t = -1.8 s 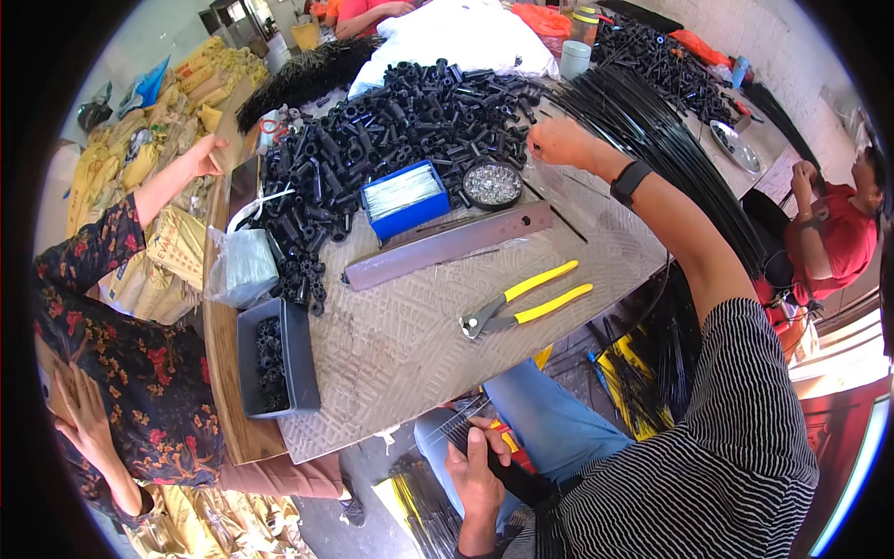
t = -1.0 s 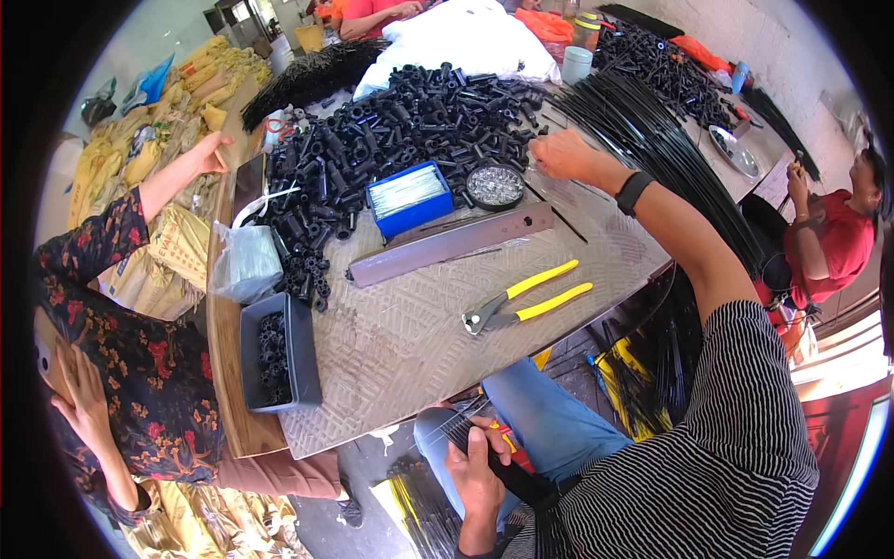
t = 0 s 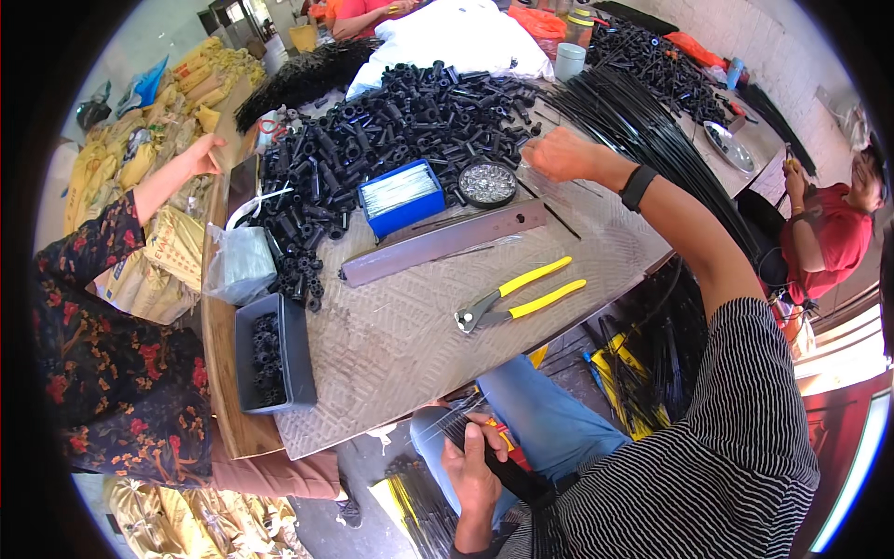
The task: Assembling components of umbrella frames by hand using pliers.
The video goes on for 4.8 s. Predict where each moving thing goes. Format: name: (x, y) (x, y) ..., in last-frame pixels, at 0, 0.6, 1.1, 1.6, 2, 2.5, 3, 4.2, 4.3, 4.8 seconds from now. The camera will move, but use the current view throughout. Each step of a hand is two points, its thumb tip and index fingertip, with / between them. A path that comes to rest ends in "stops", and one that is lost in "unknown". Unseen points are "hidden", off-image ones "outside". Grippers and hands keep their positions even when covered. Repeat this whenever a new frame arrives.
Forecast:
right hand: (541, 166)/(541, 157) (542, 165)/(541, 166) (571, 163)/(550, 157) (552, 158)/(554, 160) (509, 164)/(511, 164) (569, 159)/(568, 158) (561, 155)/(561, 151) (591, 181)/(595, 181) (590, 181)/(593, 178) (595, 159)/(594, 157)

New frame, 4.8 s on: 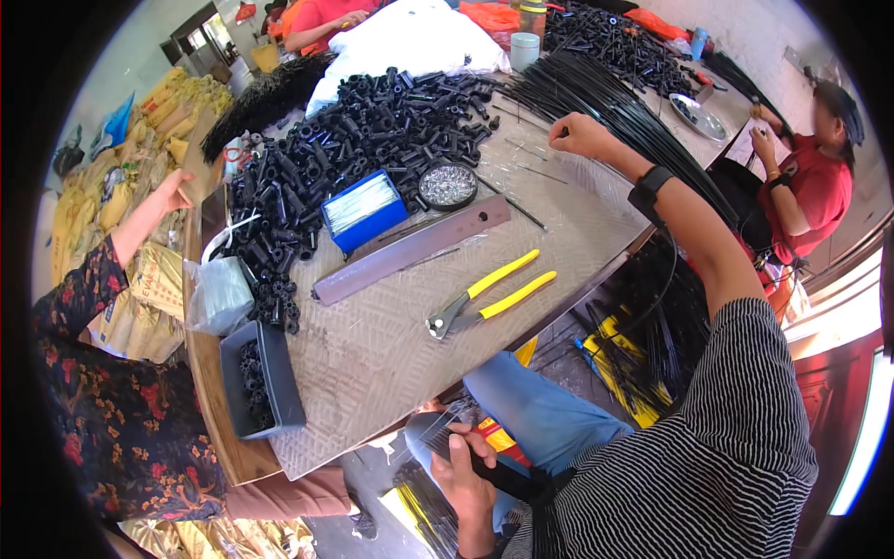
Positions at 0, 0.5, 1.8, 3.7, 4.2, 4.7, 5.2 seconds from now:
right hand: (555, 147)/(554, 145) (553, 137)/(554, 141) (566, 153)/(543, 148) (490, 149)/(486, 148) (486, 161)/(482, 156) (468, 153)/(463, 153) (481, 158)/(481, 152)

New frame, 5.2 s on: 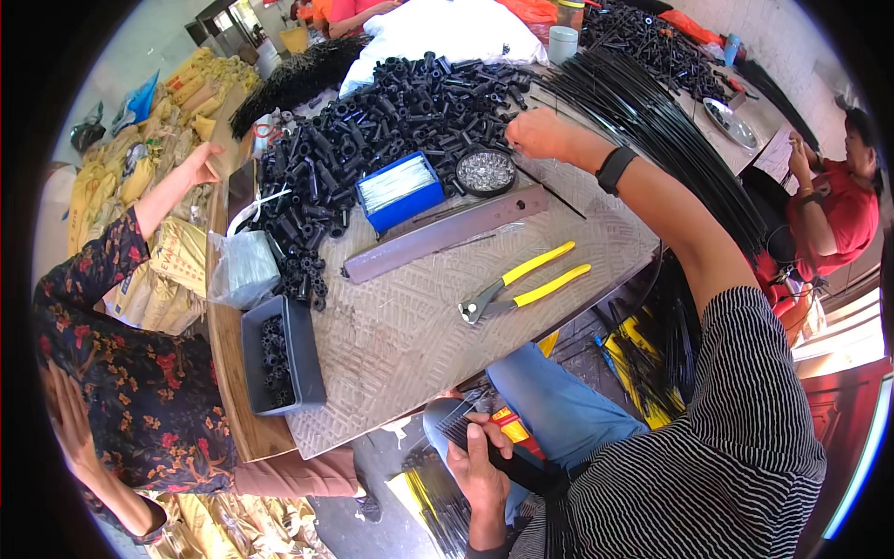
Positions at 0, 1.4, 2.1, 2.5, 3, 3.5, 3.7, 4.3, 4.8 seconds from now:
single black umbrella rib: (550, 191) (550, 191) (550, 191) (550, 191) (550, 191) (550, 191) (540, 185) (565, 204) (560, 204)
right hand: (519, 146)/(520, 140) (534, 132)/(524, 131) (499, 152)/(495, 152) (500, 131)/(488, 130) (520, 144)/(490, 142) (512, 136)/(488, 135) (510, 140)/(484, 139) (518, 138)/(488, 133) (540, 137)/(507, 138)

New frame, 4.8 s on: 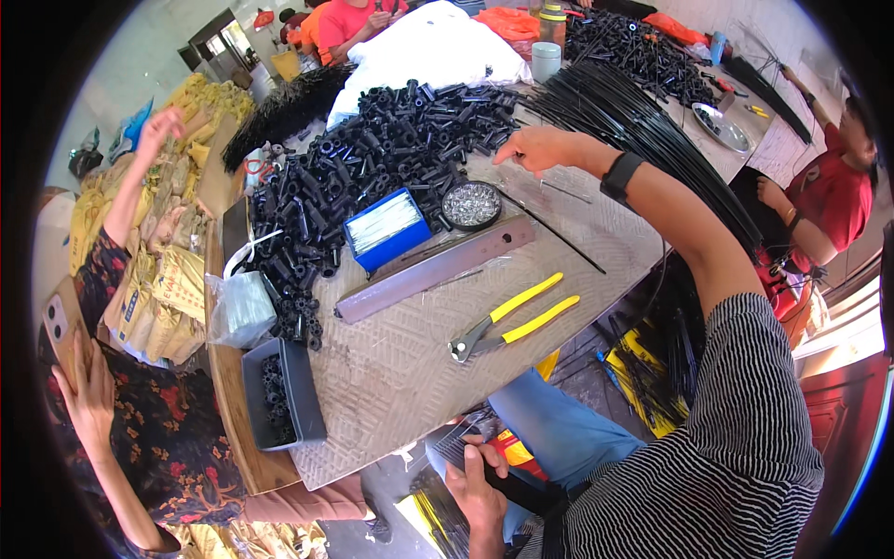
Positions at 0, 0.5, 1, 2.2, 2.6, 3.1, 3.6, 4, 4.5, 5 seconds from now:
single black umbrella rib: (550, 229) (550, 229) (550, 229) (576, 261) (575, 259) (584, 262) stops
right hand: (526, 162)/(494, 165) (536, 160)/(517, 163) (530, 171)/(498, 171) (535, 191)/(533, 191) (517, 186)/(518, 180) (498, 179)/(499, 180) (513, 182)/(515, 176) (493, 168)/(494, 168) (495, 166)/(497, 162) (504, 173)/(500, 167)

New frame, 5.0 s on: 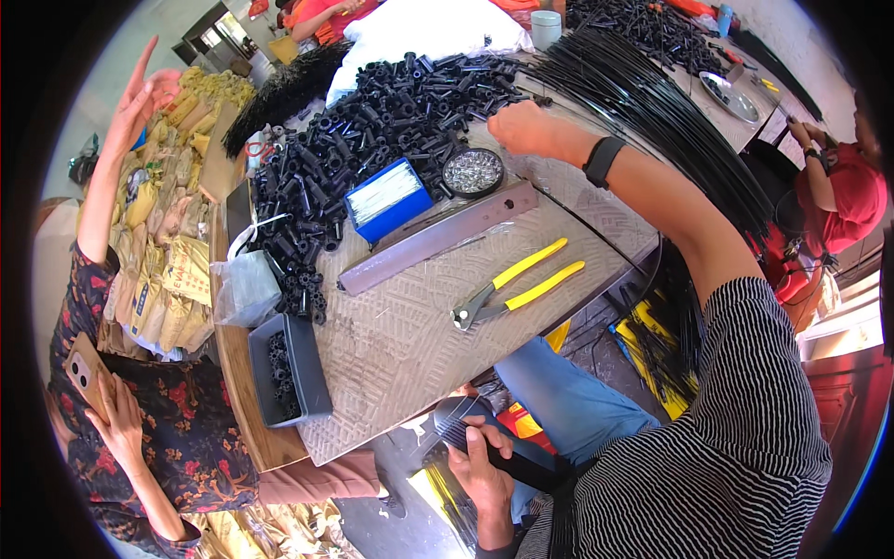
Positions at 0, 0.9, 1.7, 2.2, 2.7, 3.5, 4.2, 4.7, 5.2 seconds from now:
right hand: (507, 140)/(503, 135) (504, 138)/(502, 131) (527, 126)/(523, 123) (516, 132)/(516, 127) (525, 134)/(522, 126) (502, 143)/(502, 143) (514, 141)/(514, 136) (505, 140)/(502, 136) (518, 146)/(516, 140)

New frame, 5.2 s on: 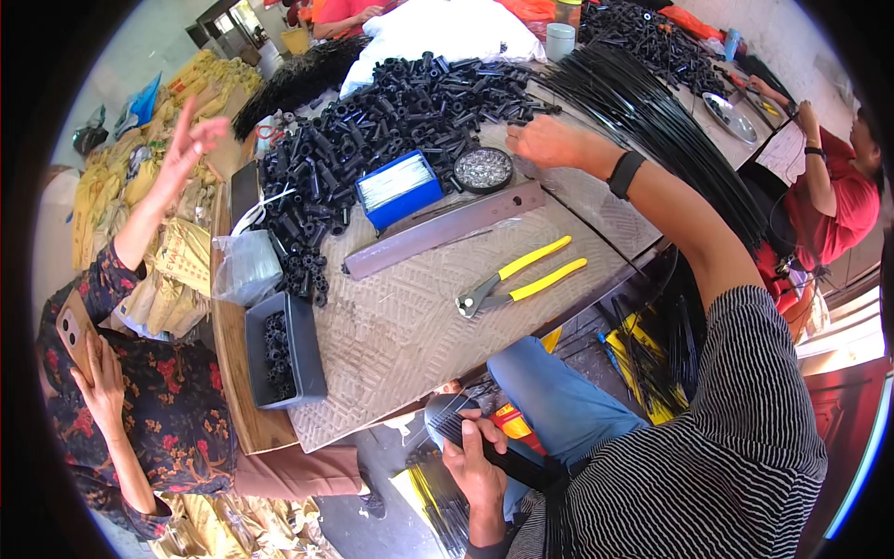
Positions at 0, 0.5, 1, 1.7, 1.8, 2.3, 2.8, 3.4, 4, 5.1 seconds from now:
right hand: (525, 150)/(525, 144) (523, 155)/(522, 151) (523, 141)/(520, 135) (535, 154)/(529, 150) (532, 154)/(528, 150) (527, 158)/(526, 153) (493, 157)/(493, 155) (536, 152)/(536, 148) (540, 154)/(536, 149) (525, 173)/(521, 169)

